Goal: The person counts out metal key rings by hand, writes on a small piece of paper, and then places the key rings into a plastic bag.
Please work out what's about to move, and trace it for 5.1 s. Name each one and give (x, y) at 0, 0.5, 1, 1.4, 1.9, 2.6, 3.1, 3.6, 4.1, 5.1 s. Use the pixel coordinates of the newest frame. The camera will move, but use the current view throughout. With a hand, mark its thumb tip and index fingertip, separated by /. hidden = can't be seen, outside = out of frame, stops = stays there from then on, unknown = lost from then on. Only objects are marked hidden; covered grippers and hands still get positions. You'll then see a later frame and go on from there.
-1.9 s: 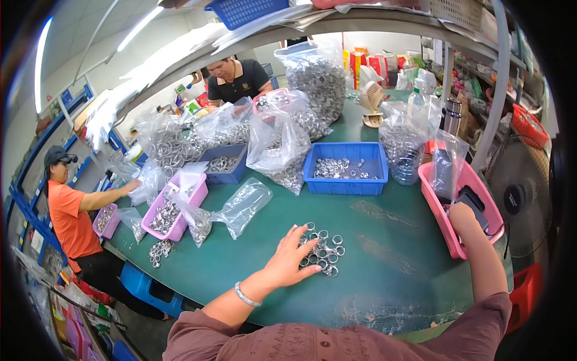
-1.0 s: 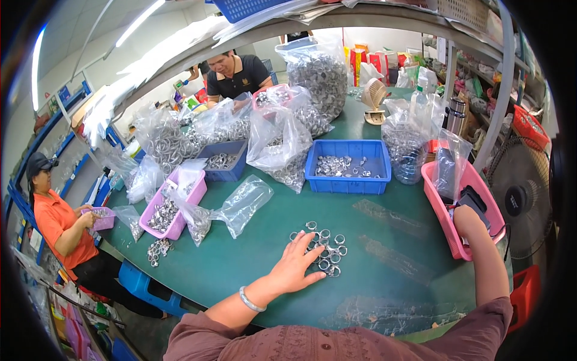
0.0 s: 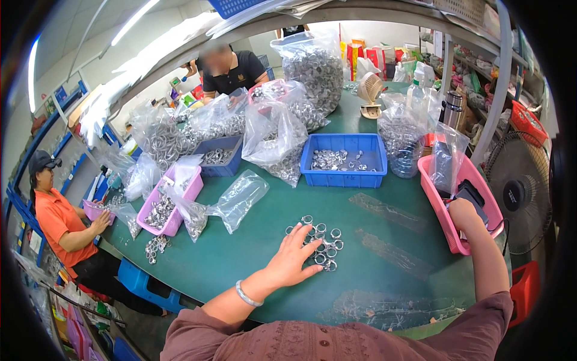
pile of metal key rings: (322, 243) (322, 243) (308, 239) (301, 224) (294, 227) (303, 229) stops
small white paper slip: hidden hidden hidden hidden hidden (449, 197) (324, 268) (312, 261) (326, 265) (319, 272)
black power adapter: (473, 203) (472, 211) (471, 219) (470, 225) (470, 203) (470, 223) (469, 210) stops
left hand: (319, 267)/(320, 241) (318, 268)/(320, 241) (332, 269)/(340, 249) (323, 245)/(325, 225) (332, 252)/(333, 228) (336, 255)/(339, 232) (318, 260)/(318, 260) (304, 260)/(307, 258) (319, 266)/(325, 258) (311, 275)/(313, 269)
right hand: (454, 216)/(453, 215) (453, 217)/(454, 212) (456, 213)/(448, 205) (461, 208)/(461, 207) (452, 209)/(451, 202) (459, 193)/(456, 189) (422, 230)/(421, 219) (453, 246)/(450, 243) (460, 228)/(459, 227) (452, 230)/(448, 221)

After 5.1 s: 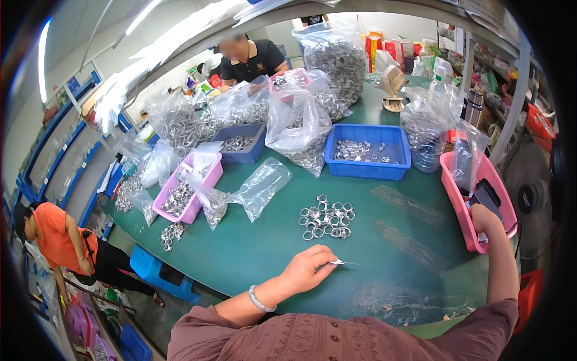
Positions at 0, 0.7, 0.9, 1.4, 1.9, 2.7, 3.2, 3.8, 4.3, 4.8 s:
small white paper slip: (341, 263) (324, 265) (320, 268) (300, 269) (310, 268) (293, 253) (289, 250) stops
black and clear pen: hidden (480, 184) (508, 167) (413, 217) (326, 248) (319, 242) (315, 242) (338, 237) stops
left hand: (333, 266)/(335, 259) (318, 268)/(319, 262) (311, 270)/(313, 264) (298, 271)/(301, 262) (306, 262)/(318, 250) (295, 243)/(309, 239) (296, 234)/(305, 233) stops
right hand: (467, 227)/(464, 219) (480, 210)/(485, 203) (500, 190)/(503, 186) (395, 215)/(397, 220) (319, 262)/(316, 242) (332, 238)/(314, 225) (329, 236)/(309, 225) (351, 235)/(331, 224) (366, 232)/(348, 216) (354, 233)/(331, 220)

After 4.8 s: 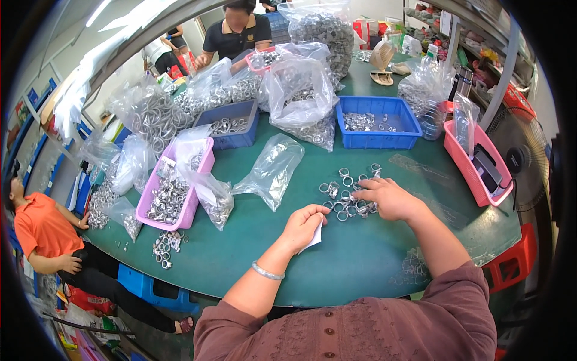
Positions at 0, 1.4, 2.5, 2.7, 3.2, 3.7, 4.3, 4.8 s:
small white paper slip: (314, 236) (316, 239) (311, 234) (314, 236) (314, 234) (315, 236) (317, 248) (319, 248)
black and clear pen: (366, 209) (374, 213) (340, 208) (340, 207) (346, 206) (375, 225) (374, 233) (367, 236)
right hand: (380, 205)/(355, 195) (387, 208)/(378, 204) (354, 198)/(337, 192) (352, 198)/(335, 190) (359, 198)/(337, 188) (385, 215)/(367, 208) (380, 219)/(361, 212) (373, 219)/(354, 209)

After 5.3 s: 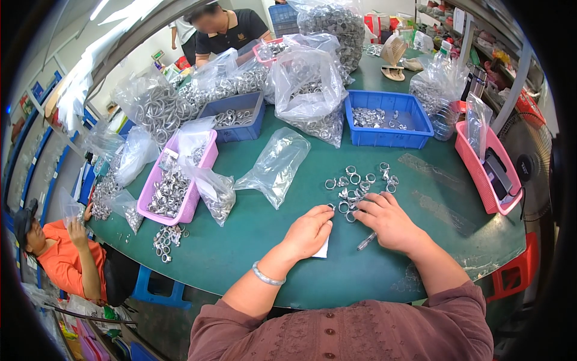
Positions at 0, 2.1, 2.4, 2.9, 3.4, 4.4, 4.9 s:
pile of metal key rings: (357, 190) (362, 196) (364, 199) (363, 198) (361, 200) (361, 203) (368, 203)
small white paper slip: (321, 248) (311, 240) stops
black and clear pen: (367, 241) (390, 217) (385, 190) (381, 186) (370, 182) (353, 179) (369, 177)
left hand: (329, 223)/(333, 213) (316, 213)/(323, 206) stops
right hand: (374, 224)/(357, 213) (404, 215)/(389, 208) (403, 188)/(381, 172) (395, 181)/(373, 175) (379, 184)/(364, 177) (362, 188)/(352, 172) (377, 186)/(372, 177)

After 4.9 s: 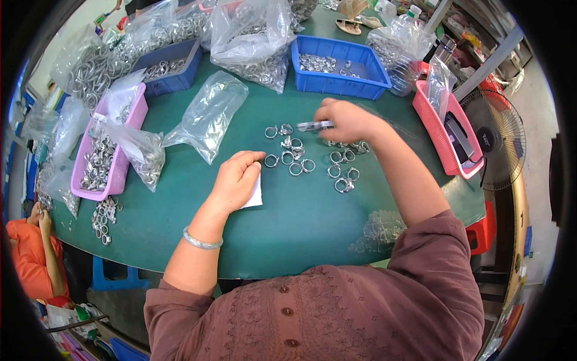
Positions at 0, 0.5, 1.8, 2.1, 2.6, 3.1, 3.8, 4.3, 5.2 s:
pile of metal key rings: (316, 155) (320, 159) (325, 163) (326, 162) (327, 161) (334, 152) stops
small white paper slip: (254, 194) (255, 194) (260, 201) (257, 194) (257, 184) (274, 198) (282, 207) stops
black and clear pen: (316, 126) (312, 141) (285, 147) (305, 143) (300, 138) (293, 176) (325, 188) (308, 189) (315, 192)
left hand: (256, 164)/(263, 157) (256, 164)/(263, 156) (265, 172)/(274, 163) (259, 166)/(266, 159) (252, 163)/(262, 155) (270, 183)/(274, 157) (264, 203)/(269, 194) (265, 204)/(270, 200) (266, 207)/(272, 199)
right hand: (326, 136)/(320, 126) (324, 148)/(323, 141) (295, 147)/(284, 141) (317, 145)/(310, 141) (313, 141)/(302, 134) (285, 196)/(283, 177) (321, 168)/(301, 187) (279, 199)/(290, 197) (283, 203)/(295, 201)

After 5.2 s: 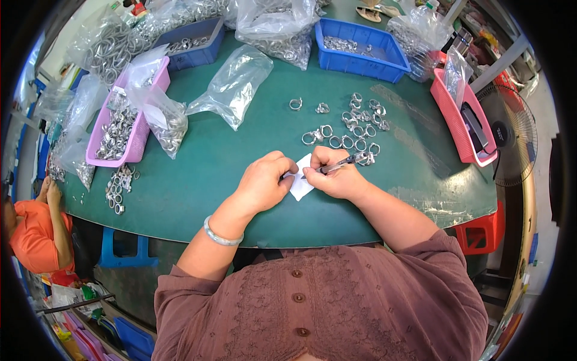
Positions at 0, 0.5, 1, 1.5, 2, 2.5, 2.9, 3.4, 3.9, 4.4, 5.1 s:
pile of metal key rings: (355, 127) (355, 127) (355, 127) (355, 127) (355, 127) (355, 127) (355, 127) (355, 127) (341, 129) (339, 132) (336, 129)
small white paper slip: (302, 180) (301, 180) (300, 180) (300, 178) (291, 173) (286, 172) (291, 166) (290, 157) (212, 161) (225, 82) (206, 115)
black and clear pen: (337, 164) (337, 167) (337, 167) (372, 141) (485, 121) hidden hidden hidden hidden hidden hidden
empty clear plastic bag: (234, 86) (234, 86) (234, 86) (234, 86) (234, 86) (234, 86) (234, 86) (234, 86) (234, 86) (232, 96) (246, 92)
left hand: (288, 178)/(294, 170) (287, 179)/(293, 171) (286, 178)/(292, 170) (282, 179)/(287, 172) (276, 169)/(279, 157) (270, 170)/(272, 156) (276, 163)/(277, 150) (276, 162)/(280, 158) (206, 137)/(215, 132) (242, 54)/(250, 44) (240, 75)/(224, 74)
right hand: (306, 173)/(317, 173) (306, 176)/(317, 174) (307, 174)/(318, 173) (338, 139)/(341, 133) (471, 120)/(471, 119) (468, 138)/(472, 111) (454, 118)/(455, 105) (341, 161)/(338, 104) (344, 169)/(338, 123) (347, 167)/(345, 138) (348, 155)/(351, 135)

